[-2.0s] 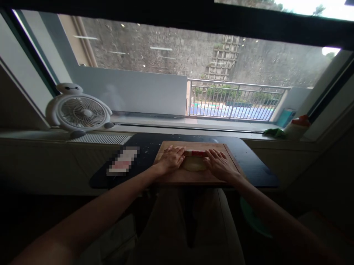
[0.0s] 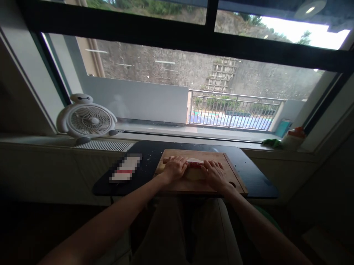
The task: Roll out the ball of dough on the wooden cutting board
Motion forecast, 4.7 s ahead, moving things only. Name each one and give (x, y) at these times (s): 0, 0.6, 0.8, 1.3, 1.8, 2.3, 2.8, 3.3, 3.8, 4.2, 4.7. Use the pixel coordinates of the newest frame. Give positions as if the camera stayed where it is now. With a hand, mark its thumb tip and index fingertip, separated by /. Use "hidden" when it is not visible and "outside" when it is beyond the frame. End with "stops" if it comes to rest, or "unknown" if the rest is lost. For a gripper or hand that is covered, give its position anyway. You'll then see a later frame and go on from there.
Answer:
left hand: (188, 163)/(188, 159) (187, 168)/(189, 161) (188, 160)/(189, 156) (188, 162)/(189, 156) (187, 159)/(187, 157) (184, 157)/(183, 157) (189, 157)/(188, 157) (190, 157)/(189, 156) (186, 157)/(185, 159) stops
right hand: (204, 167)/(204, 162) (205, 171)/(205, 163) (204, 162)/(206, 162) (205, 165)/(207, 164) (205, 164)/(207, 166) (205, 161)/(206, 164) (205, 160)/(206, 161) (205, 164)/(207, 164) (206, 161)/(208, 163) (207, 159)/(208, 161) (203, 157)/(204, 159)

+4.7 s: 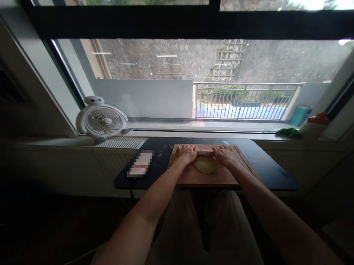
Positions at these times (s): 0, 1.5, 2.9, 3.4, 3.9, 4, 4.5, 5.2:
wooden rolling pin with red label: (204, 153) (205, 153) (203, 157) (202, 158) (202, 162) (202, 158) (202, 160) (206, 156)
left hand: (197, 149)/(195, 149) (201, 149)/(200, 148) (196, 160)/(199, 152) (199, 160)/(201, 153) (194, 165)/(198, 156) (194, 158)/(196, 150) (196, 159)/(199, 153) (200, 155)/(202, 149)
right hand: (214, 151)/(215, 152) (215, 151)/(218, 150) (217, 162)/(218, 155) (219, 159)/(220, 157) (219, 166)/(219, 157) (216, 159)/(218, 155) (223, 173)/(216, 161) (221, 164)/(219, 155)

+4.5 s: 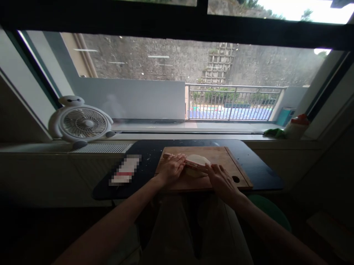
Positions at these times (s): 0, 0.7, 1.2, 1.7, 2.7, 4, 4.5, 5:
wooden rolling pin with red label: (192, 164) (196, 160) (194, 160) (195, 160) (195, 156) (196, 164) stops
left hand: (185, 164)/(189, 157) (190, 159)/(193, 153) (189, 161)/(191, 155) (189, 161)/(190, 152) (192, 155)/(192, 152) (196, 148)/(195, 149) (184, 157)/(182, 159) (182, 158)/(179, 162)
right hand: (213, 177)/(206, 165) (211, 168)/(210, 159) (207, 170)/(207, 159) (206, 167)/(206, 160) (208, 158)/(208, 158) (217, 162)/(216, 166) (213, 161)/(211, 163) (213, 162)/(212, 159)

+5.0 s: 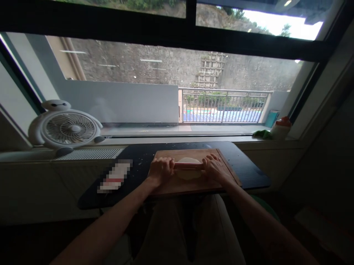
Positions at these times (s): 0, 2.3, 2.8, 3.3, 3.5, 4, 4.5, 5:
wooden rolling pin with red label: (185, 166) (183, 159) (183, 160) (183, 160) (183, 160) (183, 160) (183, 162) (178, 164)
right hand: (204, 162)/(204, 160) (202, 171)/(202, 169) (203, 169)/(202, 169) (201, 166)/(202, 168) (201, 167)/(201, 168) (203, 170)/(201, 169) (209, 166)/(205, 167) (194, 157)/(193, 157)

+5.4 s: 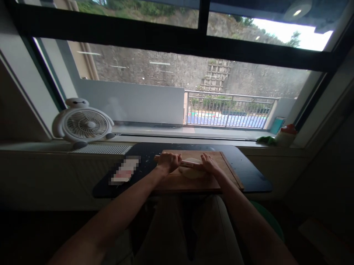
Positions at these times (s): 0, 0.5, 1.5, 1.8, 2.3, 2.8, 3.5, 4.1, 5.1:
left hand: (182, 156)/(176, 162) (181, 154)/(176, 160) (181, 161)/(179, 164) (181, 160)/(179, 162) (181, 158)/(180, 160) (179, 164)/(179, 158) (185, 156)/(182, 154) (184, 153)/(183, 153) (183, 151)/(180, 154)
right hand: (202, 156)/(202, 155) (204, 158)/(202, 158) (203, 162)/(201, 163) (203, 161)/(201, 162) (203, 160)/(202, 161) (203, 161)/(202, 162) (200, 155)/(201, 159) unknown

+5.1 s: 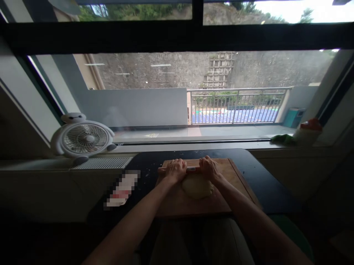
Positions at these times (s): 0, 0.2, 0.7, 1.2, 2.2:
wooden rolling pin with red label: (187, 170) (192, 176) stops
right hand: (201, 160)/(202, 165) (211, 164)/(210, 168) (203, 167)/(205, 168) unknown

